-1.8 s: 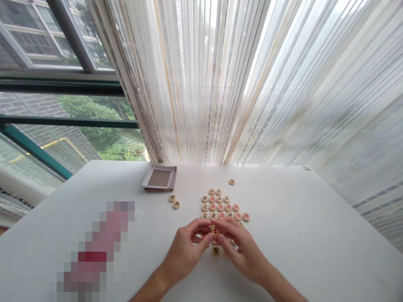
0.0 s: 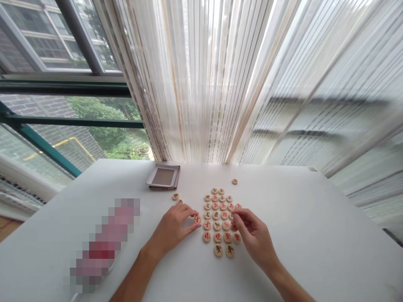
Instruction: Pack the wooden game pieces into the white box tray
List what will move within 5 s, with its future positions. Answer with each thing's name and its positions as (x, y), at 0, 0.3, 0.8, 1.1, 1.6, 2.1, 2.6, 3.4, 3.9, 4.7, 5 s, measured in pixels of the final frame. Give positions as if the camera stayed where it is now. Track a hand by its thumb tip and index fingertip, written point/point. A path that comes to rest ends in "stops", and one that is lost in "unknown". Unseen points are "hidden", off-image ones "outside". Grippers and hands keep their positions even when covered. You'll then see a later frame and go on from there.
round wooden piece with red character: (197, 219) (197, 223) (198, 225) (198, 225) (198, 224) (198, 224) (198, 223) (198, 213) (198, 205) stops
left hand: (199, 223)/(199, 216) (199, 228)/(199, 221) (198, 231)/(200, 221) (198, 230)/(200, 222) (199, 230)/(199, 223) (199, 229)/(200, 221) (199, 227)/(200, 220) (198, 219)/(199, 211) (199, 209)/(201, 202) stops
right hand: (235, 216)/(231, 215) (255, 202)/(252, 199) (252, 198)/(251, 196) stops

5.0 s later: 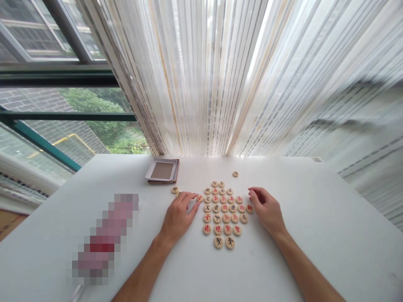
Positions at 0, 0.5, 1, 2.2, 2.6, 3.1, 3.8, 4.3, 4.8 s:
round wooden piece with red character: (207, 218) (207, 218) (203, 216) (199, 208) stops
round wooden piece with black character: (179, 196) (179, 196) (179, 196) (179, 196) (179, 195) (185, 199) (175, 189) (236, 207) (232, 212)
left hand: (198, 202)/(199, 197) (200, 220)/(212, 218) (189, 218)/(204, 218) (185, 215)/(199, 210) (175, 198)/(181, 185) (181, 203)/(185, 191) (179, 191)/(178, 184) (240, 214)/(237, 200) (230, 216)/(233, 203)
right hand: (251, 191)/(248, 191) (250, 191)/(248, 191) (251, 191)/(249, 191) (251, 192)/(249, 191) (250, 192)/(249, 191) (251, 191)/(249, 191) (250, 194)/(248, 191) (240, 206)/(235, 201) (235, 209)/(233, 207)

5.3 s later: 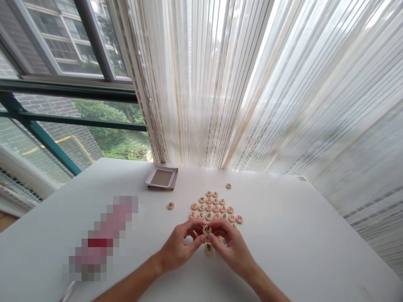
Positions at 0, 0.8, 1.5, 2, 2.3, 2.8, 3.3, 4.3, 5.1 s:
round wooden piece with black character: (207, 229) (217, 222) (209, 234) (203, 235) (198, 222) (203, 230) (201, 233) (206, 228) (214, 223)
left hand: (205, 236)/(208, 223) (191, 223)/(196, 215) (203, 241)/(205, 226) (203, 241)/(205, 232) (200, 227)/(199, 216) (204, 237)/(208, 224) (206, 240)/(205, 232) (204, 233)/(207, 221) (198, 234)/(201, 227)
right hand: (209, 234)/(208, 227) (215, 225)/(216, 218) (211, 229)/(209, 225) (216, 224)/(213, 225) (231, 213)/(228, 210) (210, 237)/(205, 231) (207, 241)/(201, 233) (210, 236)/(208, 225) (217, 226)/(212, 221)

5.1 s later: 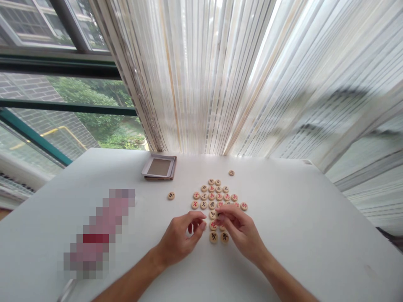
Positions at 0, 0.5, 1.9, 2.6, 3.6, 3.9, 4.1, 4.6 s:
round wooden piece with black character: (219, 214) (218, 215) hidden (211, 222) (216, 220) (212, 225) (211, 224) (207, 222)
left hand: (202, 225)/(204, 219) (193, 207)/(202, 198) (212, 231)/(207, 228) (207, 223)/(211, 215) (203, 221)/(204, 214) (208, 231)/(207, 222) (208, 231)/(207, 220) (202, 226)/(208, 217)
right hand: (222, 217)/(217, 213) (220, 218)/(215, 217) (213, 237)/(204, 225) (216, 229)/(208, 215) (217, 222)/(214, 218) (217, 223)/(207, 221) (216, 224)/(209, 216) (216, 224)/(213, 217)

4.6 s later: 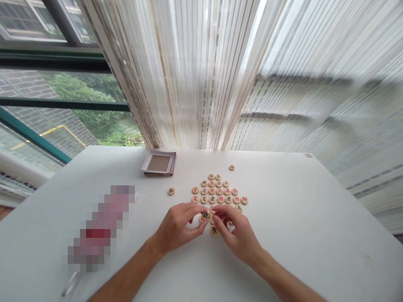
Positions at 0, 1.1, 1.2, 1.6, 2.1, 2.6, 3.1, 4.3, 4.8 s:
round wooden piece with black character: (207, 216) (198, 211) (200, 210) (203, 210) (204, 210) (204, 209) (203, 209) hidden hidden
round wooden piece with black character: (171, 191) (171, 191) (171, 191) (171, 191) (171, 191) (171, 191) (171, 191) (207, 210) (216, 212)
left hand: (202, 220)/(207, 211) (194, 214)/(199, 211) (195, 214)/(202, 210) (195, 213)/(205, 209) (196, 214)/(205, 209) (202, 218)/(206, 212) (197, 211)/(201, 203) (209, 215)/(209, 203) (214, 220)/(214, 207)
right hand: (215, 217)/(212, 211) (254, 181)/(251, 180) (254, 180)/(251, 180) (254, 180)/(251, 180) (253, 180)/(251, 180) (253, 180)/(250, 180) (253, 180)/(250, 180) (223, 212)/(219, 205) (220, 213)/(221, 212)

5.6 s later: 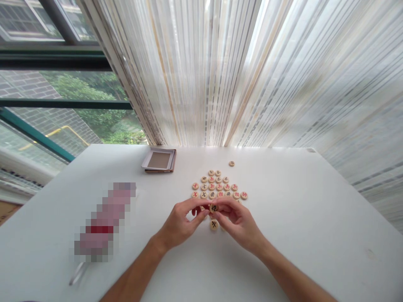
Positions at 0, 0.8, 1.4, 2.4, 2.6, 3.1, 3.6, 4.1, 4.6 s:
right hand: (216, 214)/(213, 205) (218, 208)/(215, 198) (221, 202)/(216, 199) (216, 209)/(215, 206) (216, 211)/(213, 205) (215, 214)/(213, 207) (214, 218)/(209, 211) (216, 212)/(213, 203) (218, 211)/(214, 204)

